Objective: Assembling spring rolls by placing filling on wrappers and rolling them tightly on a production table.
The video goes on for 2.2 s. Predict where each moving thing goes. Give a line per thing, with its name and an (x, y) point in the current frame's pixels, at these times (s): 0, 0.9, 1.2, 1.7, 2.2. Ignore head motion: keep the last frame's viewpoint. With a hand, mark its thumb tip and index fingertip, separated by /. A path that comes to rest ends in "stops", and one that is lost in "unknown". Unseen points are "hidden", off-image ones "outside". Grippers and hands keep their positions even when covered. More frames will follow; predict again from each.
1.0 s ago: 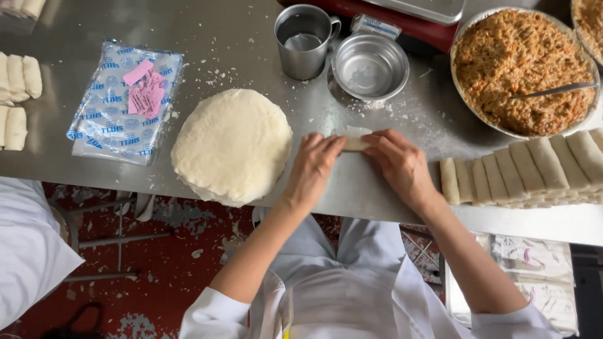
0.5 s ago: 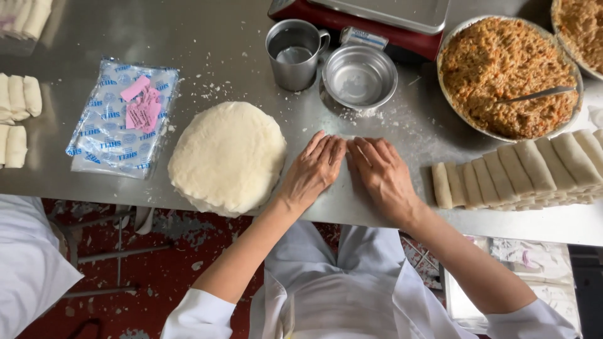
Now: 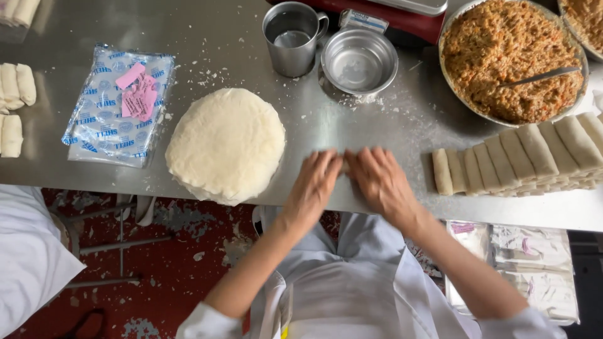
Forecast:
rolled spring roll: (345, 165) (378, 212) (453, 168) (463, 165) (449, 167)
left hand: (333, 174)/(344, 165) (369, 216)/(376, 197) (361, 194)/(374, 192) (268, 213)/(284, 206) (206, 194)/(208, 174)
right hand: (348, 172)/(346, 155) (384, 219)/(380, 199) (447, 183)/(457, 164) (468, 169)/(466, 163) (447, 174)/(461, 151)

